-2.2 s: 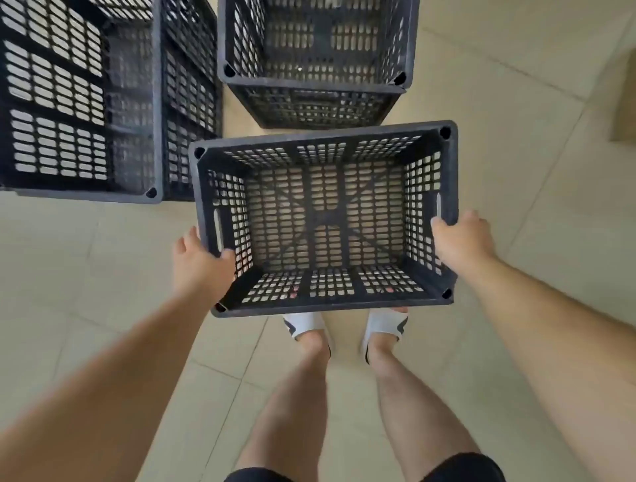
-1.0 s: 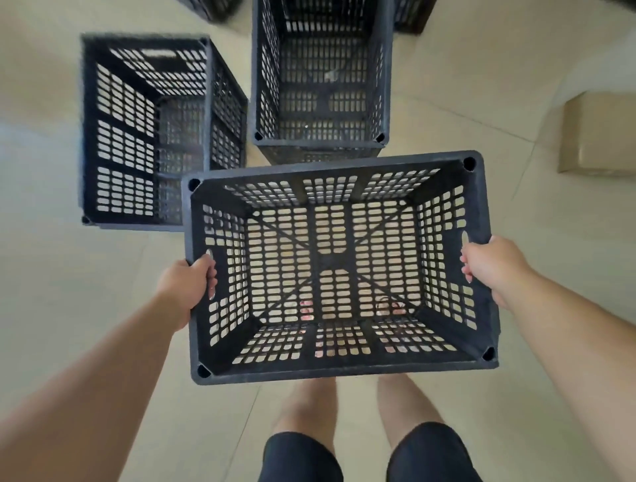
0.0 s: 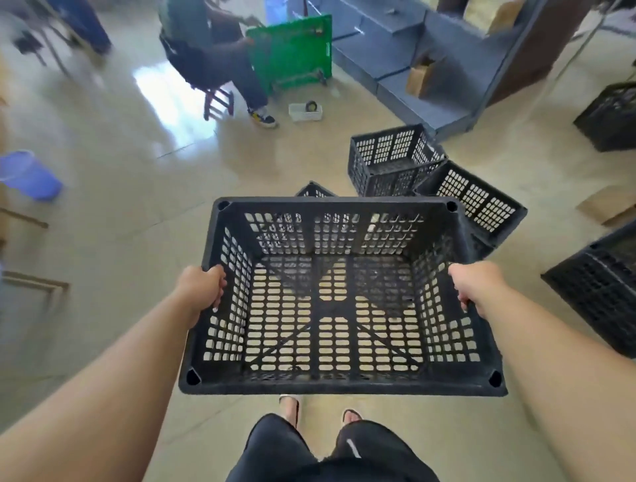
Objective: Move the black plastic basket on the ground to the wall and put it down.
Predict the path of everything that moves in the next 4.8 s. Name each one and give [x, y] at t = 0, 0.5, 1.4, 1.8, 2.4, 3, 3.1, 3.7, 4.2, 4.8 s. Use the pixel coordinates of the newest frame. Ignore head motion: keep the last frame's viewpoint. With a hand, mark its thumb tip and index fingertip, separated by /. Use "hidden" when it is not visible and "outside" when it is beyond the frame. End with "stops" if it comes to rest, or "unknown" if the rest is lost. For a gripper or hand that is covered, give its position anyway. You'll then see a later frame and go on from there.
black plastic basket: [336, 298] [172, 385] outside outside outside outside outside outside outside outside
left hand: [219, 272]/[224, 285] outside unknown
right hand: [451, 270]/[456, 285] [278, 267]/[292, 282] outside outside outside outside outside outside outside outside

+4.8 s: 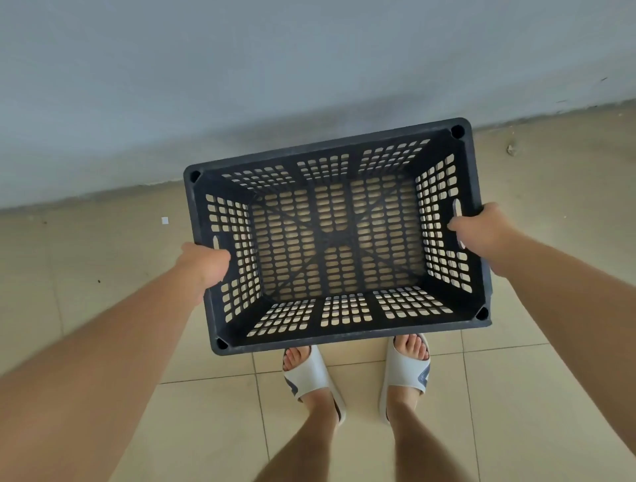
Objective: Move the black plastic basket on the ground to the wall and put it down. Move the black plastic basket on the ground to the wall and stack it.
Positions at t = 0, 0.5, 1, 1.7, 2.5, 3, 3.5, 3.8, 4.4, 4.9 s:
black plastic basket: [336, 238] [342, 251] [342, 251] [342, 251] hidden hidden hidden hidden hidden hidden
left hand: [224, 253]/[207, 251] [235, 258]/[207, 214] unknown
right hand: [446, 224]/[468, 217] [535, 268]/[549, 206] unknown

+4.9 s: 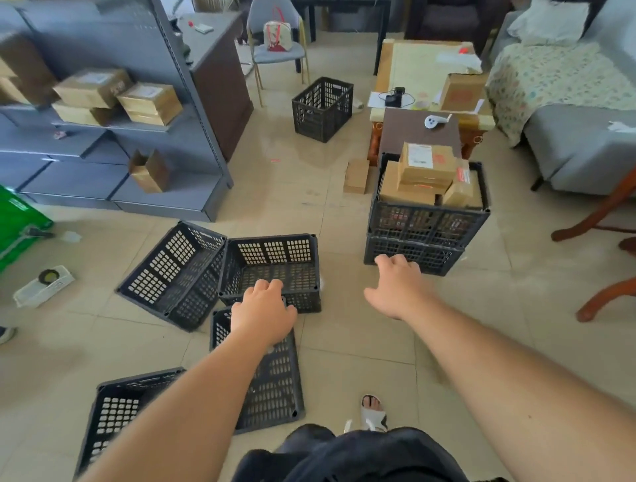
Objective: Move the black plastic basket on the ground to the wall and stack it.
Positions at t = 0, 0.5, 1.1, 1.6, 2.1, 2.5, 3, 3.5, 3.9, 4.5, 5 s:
black plastic basket: [260, 373] [260, 373] [260, 373] [260, 373] [260, 373] [260, 373] [255, 364] [256, 365] [245, 360] [216, 339] [200, 354]
left hand: [292, 302]/[279, 280] [256, 253]/[240, 248] [190, 273]/[178, 283] [207, 337]/[198, 354] [244, 375]/[240, 390] [247, 396]/[246, 409] [248, 421]/[252, 427] [247, 429]/[250, 429] [225, 438]/[232, 433] [174, 445]/[191, 433] outside/[221, 469]
right hand: [366, 287]/[378, 261] [303, 229]/[307, 213] [219, 235]/[216, 224] [210, 280]/[206, 276] [232, 305]/[231, 298] [237, 308]/[236, 301] [244, 309]/[242, 301] [246, 308]/[249, 306] [232, 294]/[234, 295] unknown

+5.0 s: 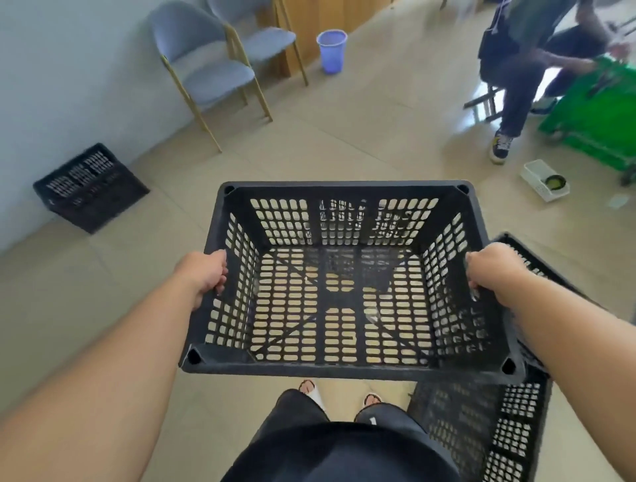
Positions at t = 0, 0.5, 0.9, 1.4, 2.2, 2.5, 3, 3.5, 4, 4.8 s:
black plastic basket: [345, 284] [240, 283] [163, 278] [128, 245] [66, 198] [51, 179] [33, 151] [17, 138] [28, 137] [55, 153]
left hand: [221, 260]/[226, 270] [57, 321]/[69, 335] outside outside outside outside outside outside outside outside
right hand: [470, 263]/[466, 269] [322, 222]/[327, 230] [210, 197]/[217, 211] [148, 147]/[154, 156] [65, 109]/[70, 118] [46, 94]/[51, 102] [19, 67]/[23, 71] [0, 61]/[3, 66] [14, 65]/[24, 70] [41, 89]/[49, 92]

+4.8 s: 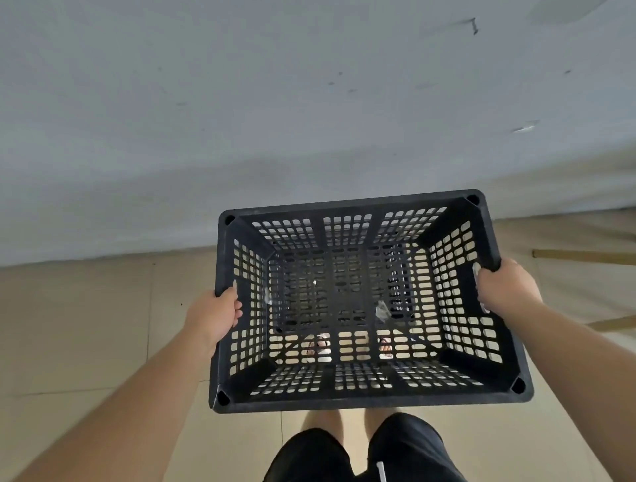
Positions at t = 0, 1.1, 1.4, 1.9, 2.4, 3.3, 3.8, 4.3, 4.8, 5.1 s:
black plastic basket: [358, 303] [348, 265] [346, 266] [342, 271] [343, 274] [336, 267] [336, 267] [338, 274] stops
left hand: [230, 289]/[236, 301] [255, 262]/[260, 273] [253, 265]/[259, 277] [252, 270]/[257, 282] [253, 273]/[255, 285] [247, 265]/[249, 275] [247, 267]/[245, 274] [269, 270]/[259, 248] [329, 245]/[314, 215] [414, 288]/[399, 234]
right hand: [482, 270]/[486, 272] [433, 244]/[439, 246] [431, 247]/[438, 248] [427, 253]/[433, 254] [430, 257]/[437, 260] [423, 248]/[429, 252] [423, 249]/[431, 252] [406, 264]/[425, 237] [446, 259]/[467, 233] [558, 351]/[591, 314]

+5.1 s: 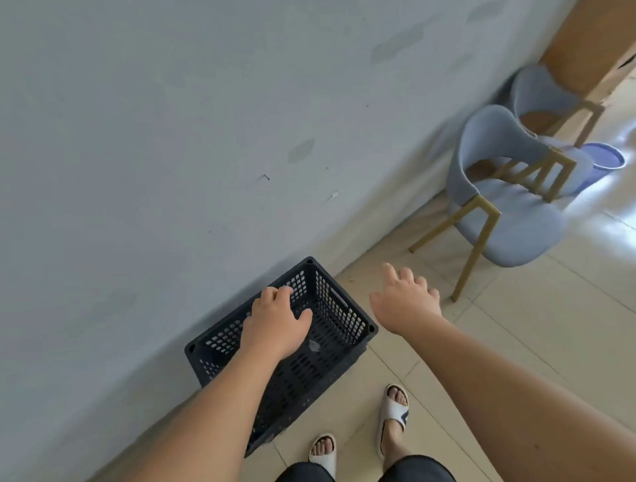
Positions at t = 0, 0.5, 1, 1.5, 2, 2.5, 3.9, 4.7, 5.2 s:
left hand: [309, 305]/[290, 285] [578, 375]/[539, 325] outside outside unknown
right hand: [379, 290]/[386, 267] outside outside unknown

